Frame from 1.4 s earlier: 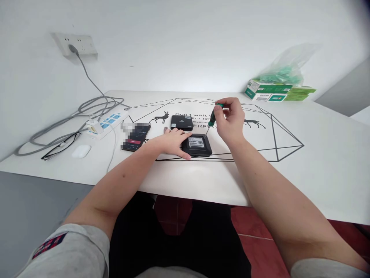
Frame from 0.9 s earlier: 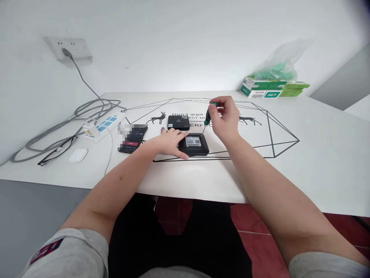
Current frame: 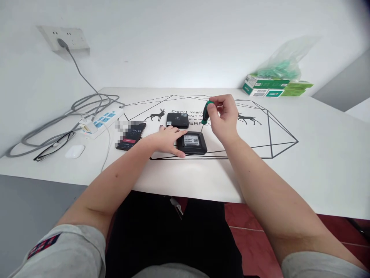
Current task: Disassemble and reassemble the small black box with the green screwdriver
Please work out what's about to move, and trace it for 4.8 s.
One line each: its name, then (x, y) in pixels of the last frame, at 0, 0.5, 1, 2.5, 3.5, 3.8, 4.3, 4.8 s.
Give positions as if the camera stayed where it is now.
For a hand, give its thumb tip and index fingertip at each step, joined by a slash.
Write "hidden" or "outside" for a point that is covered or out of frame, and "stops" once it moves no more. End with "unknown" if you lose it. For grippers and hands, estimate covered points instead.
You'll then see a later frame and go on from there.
green and black screwdriver: (205, 116) (206, 116) (207, 116) (206, 115) (206, 113) (199, 114) stops
small black box: (192, 143) (192, 143) (192, 142) (191, 143) (191, 142) (192, 142) (197, 145) (199, 146)
left hand: (187, 157)/(188, 131) (187, 157)/(187, 131) (187, 157)/(188, 131) (183, 154)/(183, 132) (184, 154)/(184, 132) (184, 154)/(184, 132) (188, 157)/(188, 135) (191, 159)/(189, 138)
right hand: (209, 104)/(208, 101) (202, 106)/(209, 102) (202, 108)/(208, 103) (198, 111)/(206, 103) (202, 108)/(210, 100) (200, 107)/(207, 98) (196, 110)/(202, 99) (193, 112)/(198, 102)

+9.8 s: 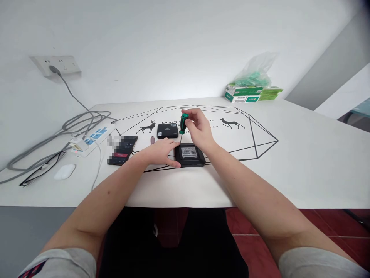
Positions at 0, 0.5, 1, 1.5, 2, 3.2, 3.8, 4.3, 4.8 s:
green and black screwdriver: (183, 127) (182, 128) (184, 128) (182, 127) (181, 127) (180, 128) (182, 128) (182, 134) (180, 138)
right hand: (185, 120)/(184, 114) (182, 121)/(184, 115) (180, 123)/(185, 116) (181, 123)/(183, 114) (182, 120)/(182, 114) (180, 125)/(180, 117) (179, 126)/(183, 116) (178, 133)/(181, 122) (179, 131)/(177, 130)

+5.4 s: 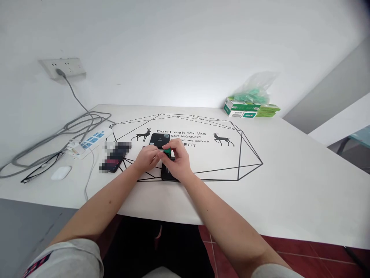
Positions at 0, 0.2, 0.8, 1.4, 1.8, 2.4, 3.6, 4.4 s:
green and black screwdriver: (167, 157) (161, 159) (165, 156) (189, 155) (199, 154) (199, 154) hidden (182, 134)
small black box: (173, 169) (173, 169) (173, 169) (179, 163) (166, 149) (182, 141) stops
small black box: (160, 140) (160, 140) (160, 140) (160, 140) (160, 140) (160, 140) (164, 150) (174, 167)
right hand: (161, 153)/(162, 150) (163, 153)/(157, 151) (167, 146)/(170, 143) (192, 140)/(193, 142) (163, 153)/(167, 136) (172, 146)/(183, 134) (188, 140)/(196, 138) (182, 136)/(192, 117)

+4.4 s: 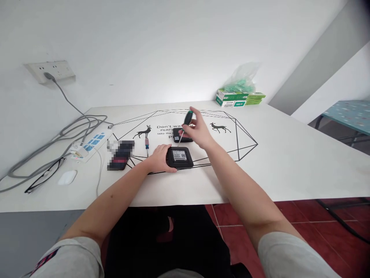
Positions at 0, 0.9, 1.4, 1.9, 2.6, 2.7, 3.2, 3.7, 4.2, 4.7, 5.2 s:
green and black screwdriver: (186, 124) (171, 139) (171, 140) (174, 139) stops
right hand: (185, 126)/(191, 108) (167, 133)/(166, 127) (176, 131)/(166, 127) (169, 134)/(169, 126) (167, 136)/(172, 126) (171, 134)/(172, 125) (173, 132)/(171, 126) (177, 134)/(170, 123) (171, 135)/(173, 123) stops

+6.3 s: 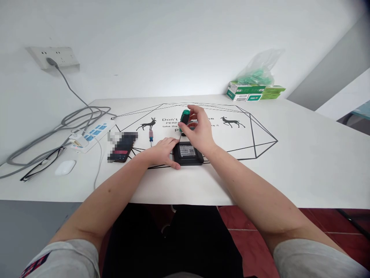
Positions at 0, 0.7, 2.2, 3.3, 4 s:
green and black screwdriver: (184, 123) (183, 125) (186, 123) (193, 121) (189, 123)
small black box: (188, 153) (188, 153) (188, 153) (185, 151) (180, 150)
left hand: (183, 170)/(181, 142) (182, 169)/(181, 143) (163, 136)/(166, 140) (180, 164)/(184, 142) (177, 163)/(179, 141)
right hand: (181, 124)/(185, 107) (178, 126)/(181, 111) (182, 122)/(188, 109) (190, 119)/(192, 107) (185, 122)/(186, 112)

